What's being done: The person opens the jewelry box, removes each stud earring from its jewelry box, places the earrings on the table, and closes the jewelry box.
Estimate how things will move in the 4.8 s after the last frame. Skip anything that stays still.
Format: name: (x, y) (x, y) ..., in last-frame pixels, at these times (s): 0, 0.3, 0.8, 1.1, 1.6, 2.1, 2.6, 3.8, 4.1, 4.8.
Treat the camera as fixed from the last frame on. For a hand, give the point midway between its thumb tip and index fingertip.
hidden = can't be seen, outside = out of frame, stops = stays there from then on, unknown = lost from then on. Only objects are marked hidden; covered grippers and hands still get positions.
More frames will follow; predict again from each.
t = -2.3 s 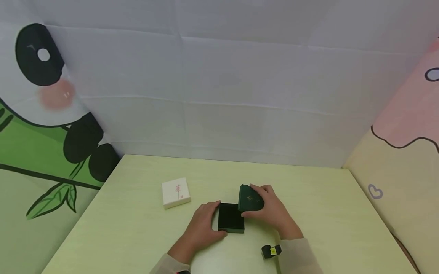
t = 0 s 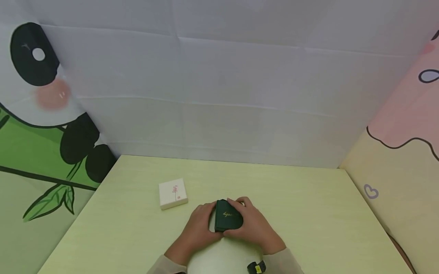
dark green box lid with gold lettering: (228, 215) (228, 215) (228, 215) (227, 216) (227, 216) (227, 217) (223, 225) (225, 220) stops
right hand: (219, 214) (220, 215) (219, 215) (218, 214) (218, 215) (218, 216) (214, 224) (217, 219) (220, 218) (223, 218)

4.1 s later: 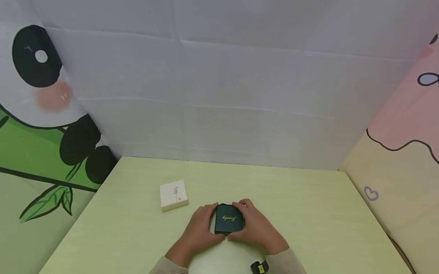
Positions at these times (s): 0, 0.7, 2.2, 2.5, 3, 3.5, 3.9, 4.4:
dark green box lid with gold lettering: (229, 219) (230, 218) (256, 201) (258, 196) stops
left hand: (215, 217) (217, 216) (242, 198) (245, 192) (244, 193) (243, 193) (243, 193) (239, 190)
right hand: (223, 217) (225, 217) (250, 201) (252, 196) (251, 195) (250, 195) (251, 194) (253, 190)

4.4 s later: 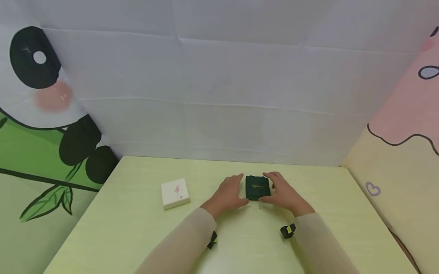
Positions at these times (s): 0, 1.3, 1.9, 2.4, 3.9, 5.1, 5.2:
white box lid with pink flamingo print: (175, 193) (175, 193) (175, 193) (172, 195) (186, 204) (217, 221) (218, 222)
left hand: (240, 186) (161, 196) (155, 196) (158, 198) (174, 205) (202, 218) (204, 219)
right hand: (254, 185) (189, 204) (182, 198) (175, 197) (185, 201) (213, 219) (215, 220)

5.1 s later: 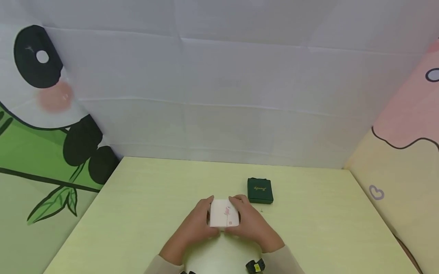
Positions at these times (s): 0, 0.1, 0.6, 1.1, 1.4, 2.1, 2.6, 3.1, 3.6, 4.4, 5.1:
white box lid with pink flamingo print: (224, 214) (225, 215) (226, 217) (227, 218) (227, 219) (227, 218) (227, 218) (227, 218) (229, 217) (231, 214) (256, 201)
white box base with black insert: hidden hidden hidden hidden hidden hidden hidden hidden (227, 232) (226, 231) (228, 221)
right hand: (220, 211) (222, 212) (223, 216) (221, 216) (221, 216) (221, 216) (221, 216) (221, 216) (222, 215) (225, 212) (250, 200)

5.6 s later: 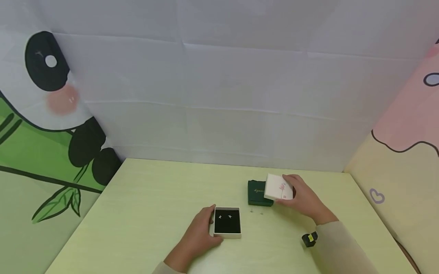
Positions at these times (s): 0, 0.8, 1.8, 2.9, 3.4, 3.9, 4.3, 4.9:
white box lid with pink flamingo print: (279, 188) (287, 182) (287, 186) stops
right hand: (273, 188) (281, 182) (280, 187) (256, 196) (237, 205) (229, 204) (228, 206) (228, 207)

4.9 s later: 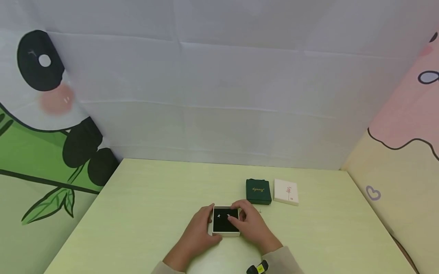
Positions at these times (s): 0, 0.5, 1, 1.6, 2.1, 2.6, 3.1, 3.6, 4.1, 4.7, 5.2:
small silver stud earring: (228, 215) (228, 215) (227, 214) (226, 217) (227, 217) (229, 216) (230, 214) (231, 200) (230, 194) (230, 195) (231, 198)
right hand: (223, 212) (221, 214) (220, 214) (220, 217) (221, 218) (223, 216) (225, 214) (226, 201) (225, 195) (225, 197) (227, 199)

